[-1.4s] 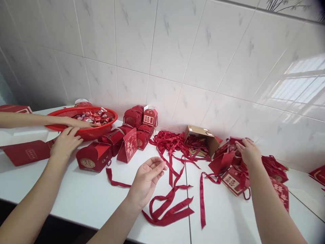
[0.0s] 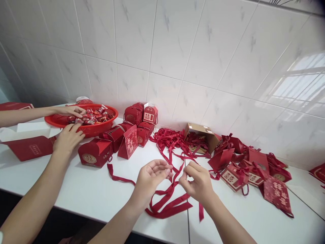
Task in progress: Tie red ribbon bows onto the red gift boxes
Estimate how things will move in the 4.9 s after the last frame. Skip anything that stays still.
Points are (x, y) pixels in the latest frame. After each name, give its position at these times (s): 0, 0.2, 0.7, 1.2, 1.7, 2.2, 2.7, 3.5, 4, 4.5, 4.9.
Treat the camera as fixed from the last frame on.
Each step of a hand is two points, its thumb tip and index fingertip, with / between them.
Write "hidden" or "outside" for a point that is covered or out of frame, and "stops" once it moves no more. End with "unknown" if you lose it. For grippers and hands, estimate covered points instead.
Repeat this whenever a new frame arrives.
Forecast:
red floral triangular gift box: (128, 142) (128, 142) (128, 142) (128, 142) (132, 140) (158, 166) (165, 172) (170, 173) (171, 174) (170, 175) (169, 178)
tan handle strap: hidden hidden hidden hidden hidden hidden (180, 168) (163, 218) (158, 220) (163, 200) (165, 176)
left hand: (172, 170)/(167, 165) (169, 170)/(163, 159) (169, 174)/(160, 163) (144, 156)/(139, 153) (133, 140)/(121, 130) (152, 161)/(145, 150) (162, 164)/(163, 163) (165, 185)/(179, 189) (167, 188)/(172, 193) (163, 170)/(162, 155) (167, 169)/(168, 170)
right hand: (185, 172)/(188, 182) (187, 170)/(184, 180) (180, 177)/(170, 182) (181, 177)/(172, 172) (190, 149)/(192, 147) (191, 146)/(194, 145) (191, 166)/(188, 166) (178, 189)/(171, 195) (174, 195)/(167, 201) (178, 178)/(175, 179) (170, 173)/(169, 171)

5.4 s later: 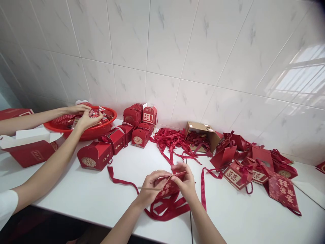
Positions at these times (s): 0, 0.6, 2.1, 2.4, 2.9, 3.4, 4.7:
red floral triangular gift box: (166, 186) (169, 184) (173, 186) (174, 187) (175, 187) (175, 187) (185, 187)
tan handle strap: (160, 184) (159, 183) (167, 189) (167, 189) (168, 193) (167, 195) (183, 180)
left hand: (168, 181)/(171, 175) (159, 175)/(157, 165) (170, 185)/(174, 184) (173, 185)/(175, 187) (172, 192)/(176, 185) (171, 192)/(173, 188) (173, 186)/(173, 175)
right hand: (172, 175)/(176, 169) (175, 186)/(180, 188) (174, 188)/(181, 189) (174, 189)/(180, 190) (174, 190)/(181, 192) (175, 189)/(181, 192) (196, 182)/(194, 178)

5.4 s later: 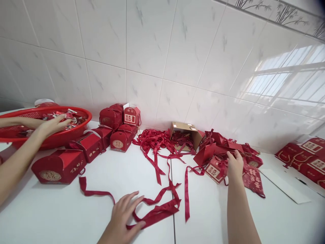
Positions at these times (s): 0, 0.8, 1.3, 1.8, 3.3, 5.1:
red floral triangular gift box: (235, 149) (227, 156) stops
red gift box with round gold emblem: (59, 167) (59, 167) (55, 170) (124, 192) (145, 201) (152, 209)
red satin ribbon: (160, 214) (155, 207) (176, 215) (205, 227) (159, 190) (149, 193)
red satin ribbon: (109, 195) (101, 211) outside stops
left hand: (139, 217)/(144, 200) (136, 220)/(137, 224) (78, 171)/(48, 166) (117, 199)/(115, 174) (149, 180)/(154, 177) (117, 182)/(111, 185)
right hand: (227, 147)/(229, 146) (177, 194)/(176, 194) unknown

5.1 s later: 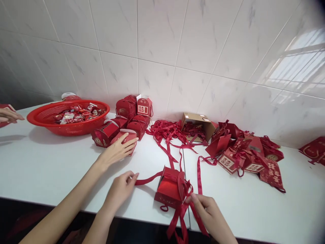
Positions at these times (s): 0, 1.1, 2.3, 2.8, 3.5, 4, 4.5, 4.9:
red gift box with round gold emblem: (170, 188) (170, 189) (176, 197) (176, 196) (174, 194) (172, 188) stops
red satin ribbon: (165, 175) (182, 179) (186, 183) (179, 172) (175, 161) (174, 181) (174, 180) (173, 183)
left hand: (137, 164)/(133, 166) (147, 163)/(151, 156) (166, 146)/(166, 148) (182, 157)/(173, 153) (170, 153)/(176, 149) (129, 179)/(133, 173) (166, 175)/(160, 181) (158, 193)/(156, 195)
right hand: (192, 195)/(188, 207) (217, 182)/(211, 178) (212, 151)/(207, 150) (187, 154)/(176, 155) (192, 160)/(177, 155) (227, 194)/(223, 198) (183, 181)/(184, 170) (193, 183)/(198, 194)

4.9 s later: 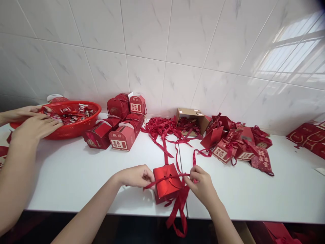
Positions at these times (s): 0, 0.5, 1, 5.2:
red gift box with round gold emblem: (167, 183) (168, 186) (167, 185) (223, 192)
red satin ribbon: (168, 178) (169, 175) (169, 176) (229, 183)
left hand: (154, 188)/(152, 190) (161, 181)/(170, 180) (166, 177)/(169, 182) unknown
right hand: (188, 176)/(193, 185) (167, 179)/(166, 182) (173, 182)/(173, 183) (230, 205)/(239, 188)

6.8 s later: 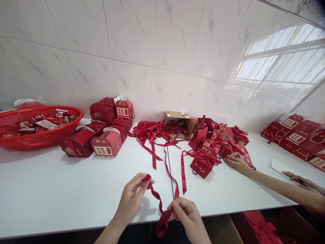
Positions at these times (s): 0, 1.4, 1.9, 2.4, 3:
red satin ribbon: (161, 210) (183, 186) (190, 195) (197, 204) (167, 200)
pinkish-red gift box with cream label: (107, 144) (107, 144) (105, 146) (133, 176) (145, 175)
left hand: (149, 178)/(153, 184) (128, 199)/(122, 215) (21, 155)/(34, 155) (125, 174)/(126, 154) (146, 186)/(158, 168)

